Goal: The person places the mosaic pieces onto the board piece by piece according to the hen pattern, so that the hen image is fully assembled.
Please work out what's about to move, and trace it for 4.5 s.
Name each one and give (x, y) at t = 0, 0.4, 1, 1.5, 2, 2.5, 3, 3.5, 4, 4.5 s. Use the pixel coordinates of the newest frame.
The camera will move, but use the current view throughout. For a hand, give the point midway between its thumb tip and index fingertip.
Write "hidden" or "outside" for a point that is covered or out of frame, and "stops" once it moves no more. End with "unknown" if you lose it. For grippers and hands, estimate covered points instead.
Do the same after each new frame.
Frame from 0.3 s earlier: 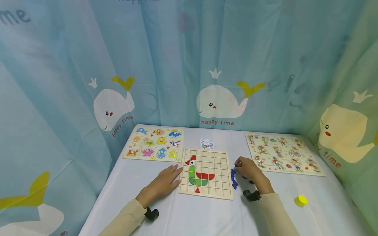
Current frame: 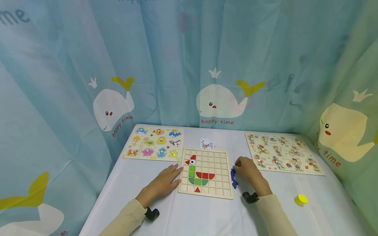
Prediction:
blue semicircle mosaic piece: (236, 166) (230, 165) (213, 170) stops
right hand: (243, 167) (236, 166) (219, 170) (219, 170) (220, 171) (219, 171) (219, 171) (219, 171) (218, 170) (227, 165)

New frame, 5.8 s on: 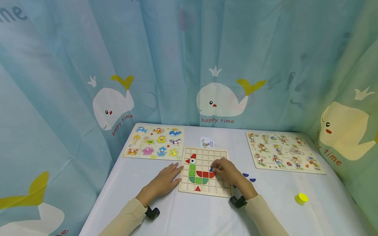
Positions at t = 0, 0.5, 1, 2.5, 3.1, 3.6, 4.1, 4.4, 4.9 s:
blue semicircle mosaic piece: hidden hidden hidden (235, 168) (230, 163) (221, 163) (218, 165) stops
right hand: (219, 169) (220, 170) (227, 165) (243, 168) (236, 166) (225, 165) (224, 165) (226, 164) (239, 165)

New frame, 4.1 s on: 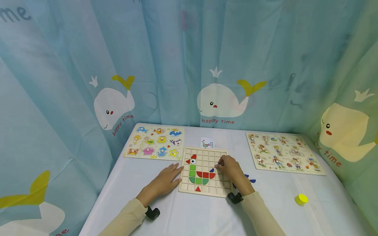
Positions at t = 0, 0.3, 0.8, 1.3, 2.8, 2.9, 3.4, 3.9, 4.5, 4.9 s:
blue semicircle mosaic piece: (233, 173) (233, 173) (233, 173) (233, 173) (238, 169) (238, 169) (228, 169) (220, 170) stops
right hand: (224, 166) (226, 165) (239, 166) (241, 172) (244, 172) (244, 172) (235, 171) (226, 171) (227, 171) (236, 169)

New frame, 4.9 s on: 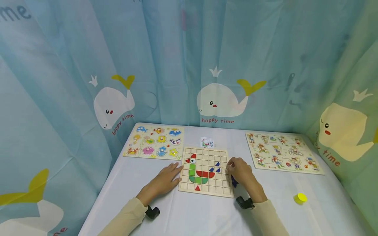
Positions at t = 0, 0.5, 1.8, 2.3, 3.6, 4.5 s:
blue semicircle mosaic piece: (233, 177) (233, 177) (236, 170) (236, 171) (241, 172) (227, 173)
right hand: (235, 168) (244, 172) (243, 171) (243, 171) (247, 174) (234, 175)

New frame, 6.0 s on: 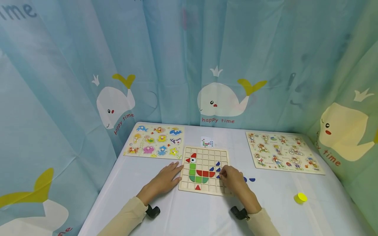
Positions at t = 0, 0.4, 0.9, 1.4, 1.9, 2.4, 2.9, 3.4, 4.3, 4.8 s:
blue semicircle mosaic piece: (252, 180) (252, 179) (252, 178) (247, 176) (243, 176) (243, 173) (242, 172) (241, 172) (224, 163) (225, 164)
right hand: (228, 176) (242, 176) (262, 181) (254, 177) (253, 176) (249, 174) (248, 174) (249, 175) (231, 165) (232, 166)

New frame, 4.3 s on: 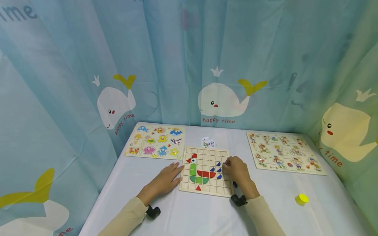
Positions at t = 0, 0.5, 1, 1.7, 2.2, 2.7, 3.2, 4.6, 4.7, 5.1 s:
blue semicircle mosaic piece: hidden hidden hidden hidden (247, 177) (244, 175) (242, 174) (226, 170) stops
right hand: (232, 166) (233, 166) (234, 167) (248, 180) (254, 179) (250, 176) (251, 177) (233, 172) stops

